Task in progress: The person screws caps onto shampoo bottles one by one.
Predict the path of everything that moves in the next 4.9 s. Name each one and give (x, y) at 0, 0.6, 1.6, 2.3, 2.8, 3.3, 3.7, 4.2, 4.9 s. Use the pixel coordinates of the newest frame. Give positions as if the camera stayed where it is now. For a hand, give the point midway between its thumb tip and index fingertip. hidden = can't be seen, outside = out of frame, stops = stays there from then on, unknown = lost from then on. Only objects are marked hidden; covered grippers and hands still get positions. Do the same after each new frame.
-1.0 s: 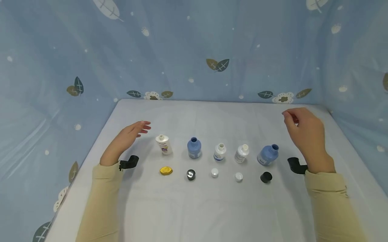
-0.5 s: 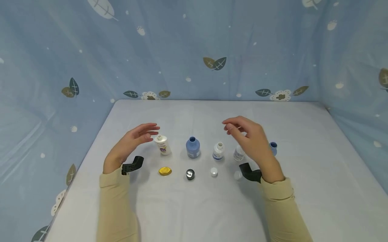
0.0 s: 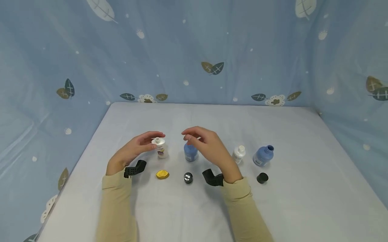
yellow oval cap: (162, 174) (162, 174) (159, 177) (161, 163) (158, 147) (158, 138) stops
right hand: (182, 137) (159, 171) (155, 181) (158, 165) (154, 147) (155, 139) (155, 140) (154, 142) (156, 139)

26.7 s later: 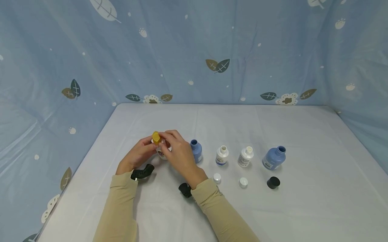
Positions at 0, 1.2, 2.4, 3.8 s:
left hand: (159, 142) (160, 144) (161, 144) (152, 130)

